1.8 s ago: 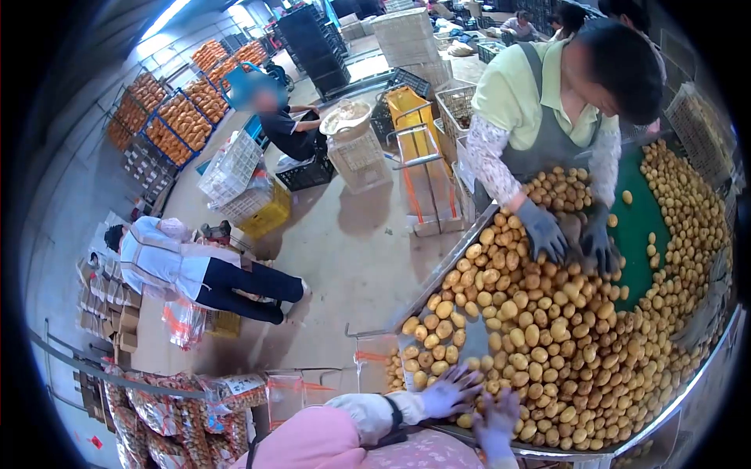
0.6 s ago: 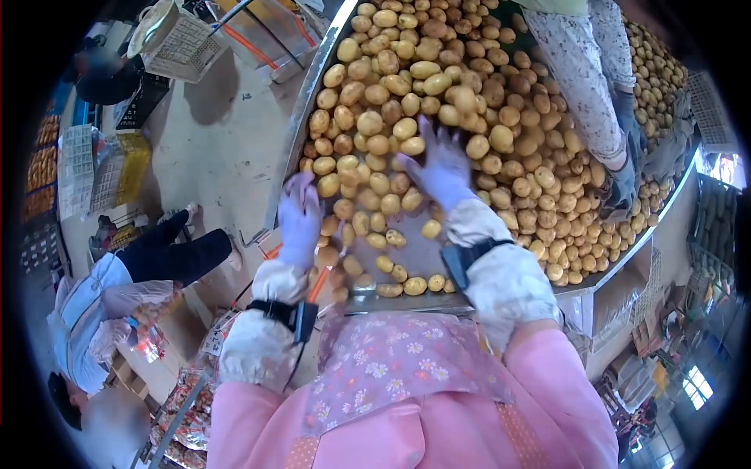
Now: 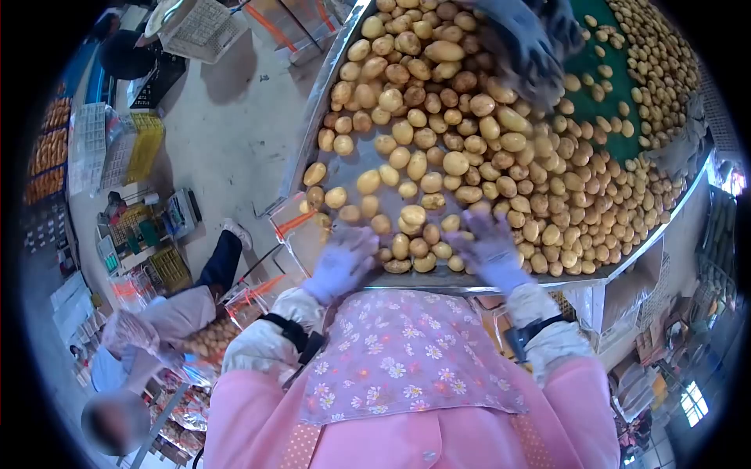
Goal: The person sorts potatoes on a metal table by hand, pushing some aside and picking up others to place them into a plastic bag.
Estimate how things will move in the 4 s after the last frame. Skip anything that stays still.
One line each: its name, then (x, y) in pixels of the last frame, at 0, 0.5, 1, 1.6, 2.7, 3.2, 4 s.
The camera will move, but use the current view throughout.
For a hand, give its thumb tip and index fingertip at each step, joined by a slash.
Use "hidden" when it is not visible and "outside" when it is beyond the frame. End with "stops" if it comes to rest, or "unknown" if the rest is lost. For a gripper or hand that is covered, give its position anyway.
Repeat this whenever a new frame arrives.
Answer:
heap of yellow potatoes: (440, 170) (509, 187) (467, 163) (459, 139) (446, 152) (460, 161) (470, 169)
left hand: (365, 257)/(375, 233) (431, 240)/(433, 211) (362, 198)/(360, 171) (355, 221)/(360, 194) (371, 178)/(373, 162) (389, 156)/(397, 142) (418, 249)/(433, 231)
right hand: (463, 250)/(463, 217) (472, 252)/(464, 232) (529, 374)/(537, 375) (419, 174)/(417, 146) (428, 149)/(436, 117) (477, 256)/(480, 233) (507, 274)/(520, 257)

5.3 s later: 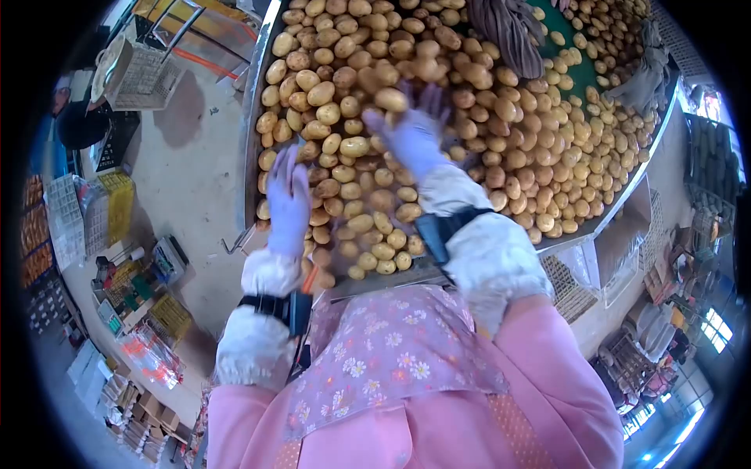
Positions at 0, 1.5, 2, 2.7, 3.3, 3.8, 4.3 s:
heap of yellow potatoes: (393, 152) (398, 173) (377, 194) (405, 183) (422, 174) (422, 153) (440, 159)
left hand: (308, 175)/(301, 153) (311, 247)/(310, 222) (324, 244)/(327, 231) (288, 214)/(294, 211) (370, 249)/(384, 225) (371, 264)/(380, 241) (403, 290)/(411, 268)
right hand: (372, 126)/(407, 83) (438, 243)/(431, 216) (437, 242)/(434, 218) (538, 262)/(540, 249) (626, 350)/(634, 347) (490, 327)/(495, 314) (481, 324)/(490, 307)

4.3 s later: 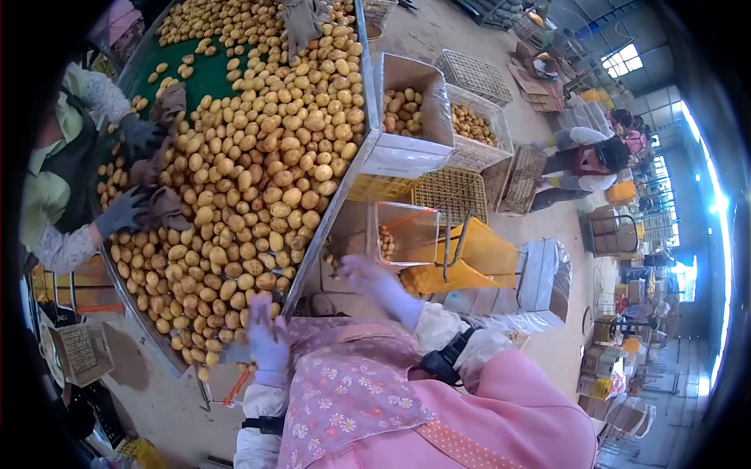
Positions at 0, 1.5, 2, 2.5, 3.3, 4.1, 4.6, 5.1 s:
heap of yellow potatoes: (223, 223) (193, 252) (212, 253) (216, 246) (194, 272) (208, 231) (221, 240) (210, 243)
small yellow potato: hidden (274, 284) (307, 287) (408, 199) hidden hidden hidden hidden
small yellow potato: hidden hidden hidden hidden hidden (266, 279) (365, 216) hidden
left hand: (273, 316)/(264, 298) (269, 318)/(250, 296) (184, 331)/(177, 326) (256, 330)/(244, 310) (211, 357)/(198, 346) (232, 288)/(224, 274) (210, 297)/(208, 284) (264, 348)/(256, 325)
right hand: (349, 278)/(343, 260) (281, 272)/(274, 265) (300, 267)/(296, 270) (397, 208)/(396, 191) (168, 251)/(158, 249) (269, 274)/(263, 260) (363, 217)/(360, 205) (380, 233)/(380, 222)

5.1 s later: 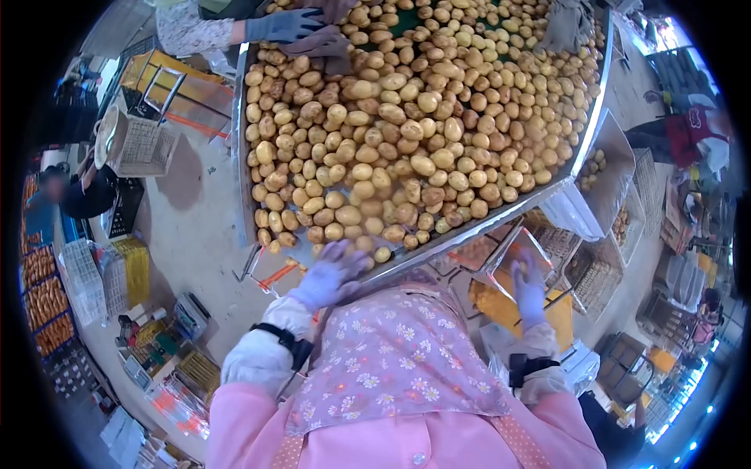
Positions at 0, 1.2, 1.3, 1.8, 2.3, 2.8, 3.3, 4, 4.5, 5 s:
heap of yellow potatoes: (375, 158) (366, 142) (366, 142) (375, 144) (373, 139) (386, 151) (386, 143) (387, 135) (392, 140) (379, 152)
left hand: (355, 282)/(363, 259) (308, 197)/(305, 179) (322, 203)/(320, 189) (349, 234)/(354, 221) (348, 245)/(347, 227) (358, 204)/(360, 184) (342, 246)/(345, 232) (396, 170)/(401, 151) (390, 213)/(387, 200) (331, 219)/(318, 195)
right hand: (519, 265)/(524, 255) (399, 240)/(395, 212) (403, 229)/(399, 209) (399, 223)/(392, 211) (355, 220)/(347, 223) (503, 262)/(500, 246) (534, 245)/(537, 234) (448, 222)/(446, 216) (537, 246)/(546, 234) (515, 236)/(522, 218)

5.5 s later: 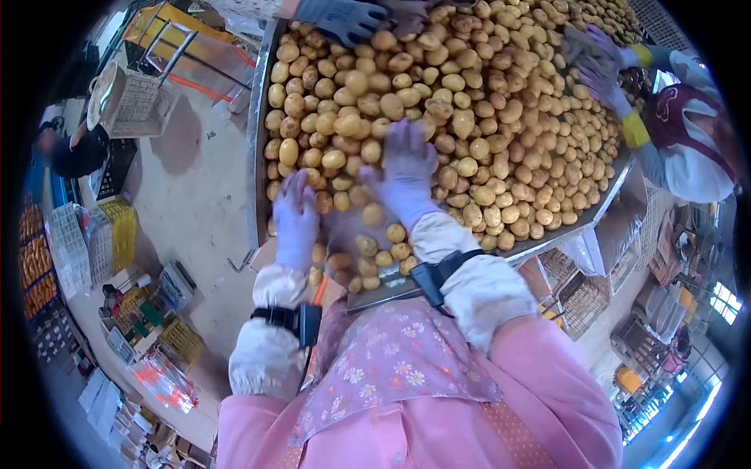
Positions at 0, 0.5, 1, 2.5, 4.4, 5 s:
heap of yellow potatoes: (405, 152) (405, 172) (399, 163) (418, 178) (408, 164) (400, 148)
left hand: (309, 196)/(302, 177) (361, 287)/(362, 260) (335, 232)/(314, 204) (370, 189)/(376, 160) (386, 273)/(392, 252) (341, 228)/(331, 203)
right hand: (376, 172)/(390, 138) (400, 261)/(392, 235) (370, 252)/(365, 216) (454, 257)/(449, 241) (404, 239)/(397, 220) (394, 262)/(377, 229)

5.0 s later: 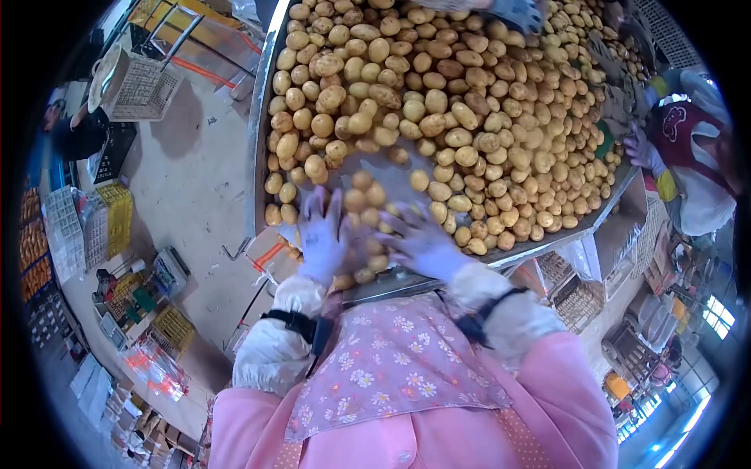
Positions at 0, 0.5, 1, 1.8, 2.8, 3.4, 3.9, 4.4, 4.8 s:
heap of yellow potatoes: (405, 141) (400, 137) (412, 149) (425, 157) (403, 156) (410, 157) (410, 159) (433, 171) (426, 177)
left hand: (341, 218)/(332, 192) (315, 229)/(315, 206) (363, 260)/(367, 229) (337, 223)/(331, 205) (369, 260)/(373, 231) (348, 198)/(353, 172) (336, 263)/(353, 244) (439, 277)/(462, 256) (408, 273)/(424, 256)
right hand: (393, 256)/(377, 221) (392, 211)/(392, 163) (432, 240)/(436, 214) (626, 274)/(637, 270) (433, 236)/(443, 203) (383, 192)/(379, 161) (381, 244)/(372, 233) (468, 280)/(473, 260) (449, 242)/(448, 228)

